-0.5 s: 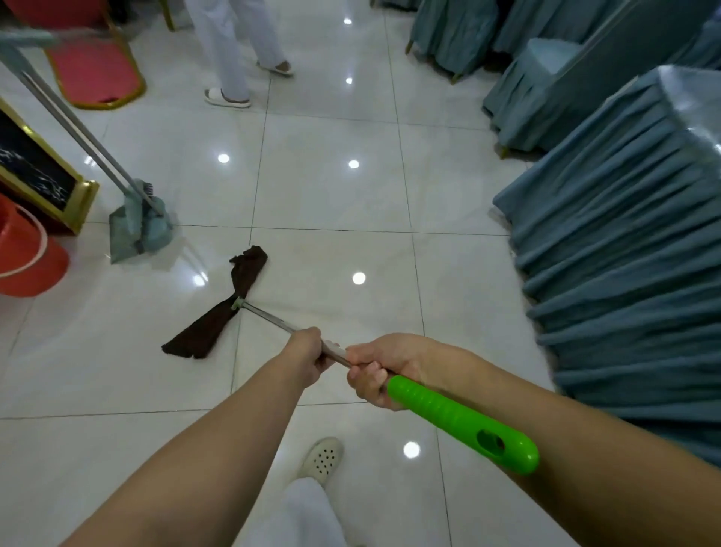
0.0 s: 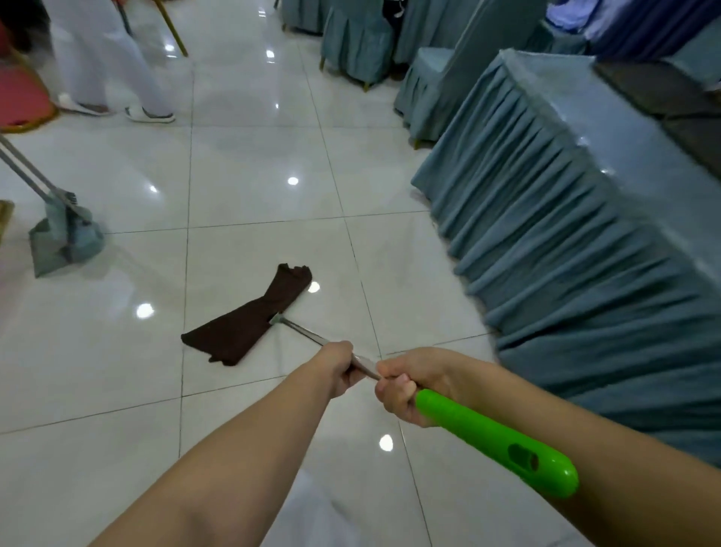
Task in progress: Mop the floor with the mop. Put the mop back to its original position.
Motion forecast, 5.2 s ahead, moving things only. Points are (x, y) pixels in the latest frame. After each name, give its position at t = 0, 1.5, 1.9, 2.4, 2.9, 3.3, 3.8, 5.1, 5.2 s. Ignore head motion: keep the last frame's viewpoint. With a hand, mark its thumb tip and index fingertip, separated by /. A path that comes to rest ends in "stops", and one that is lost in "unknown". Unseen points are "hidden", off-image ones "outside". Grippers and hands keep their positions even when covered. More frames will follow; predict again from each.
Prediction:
mop with green handle and dark cloth head: (363, 365) outside outside outside outside outside outside hidden outside
left hand: (351, 353)/(358, 355) outside outside outside outside outside unknown
right hand: (368, 371)/(375, 378) outside unknown

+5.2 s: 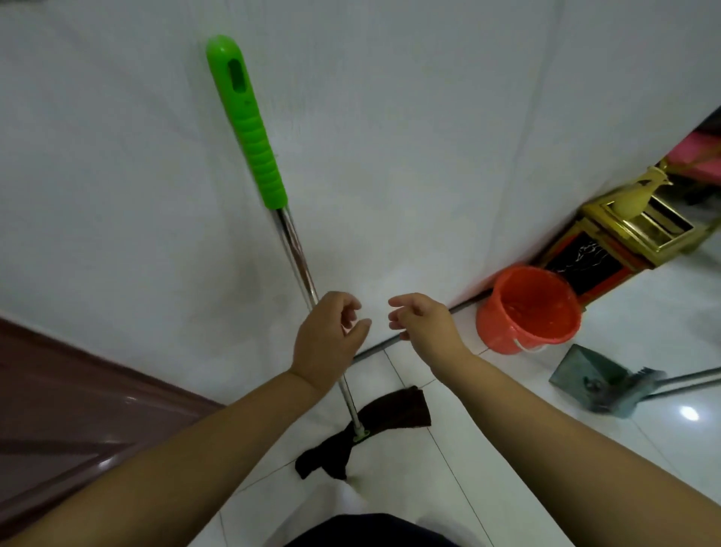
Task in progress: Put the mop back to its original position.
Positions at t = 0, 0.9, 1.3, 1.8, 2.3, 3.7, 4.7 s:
grey-green broom and dustpan set: (665, 387) (665, 387) (665, 387) (665, 387) outside outside (652, 296)
left hand: (367, 319)/(360, 310) outside outside outside outside outside (677, 255)/(669, 238)
right hand: (405, 315)/(388, 304) outside outside outside outside outside (640, 292)/(628, 294)

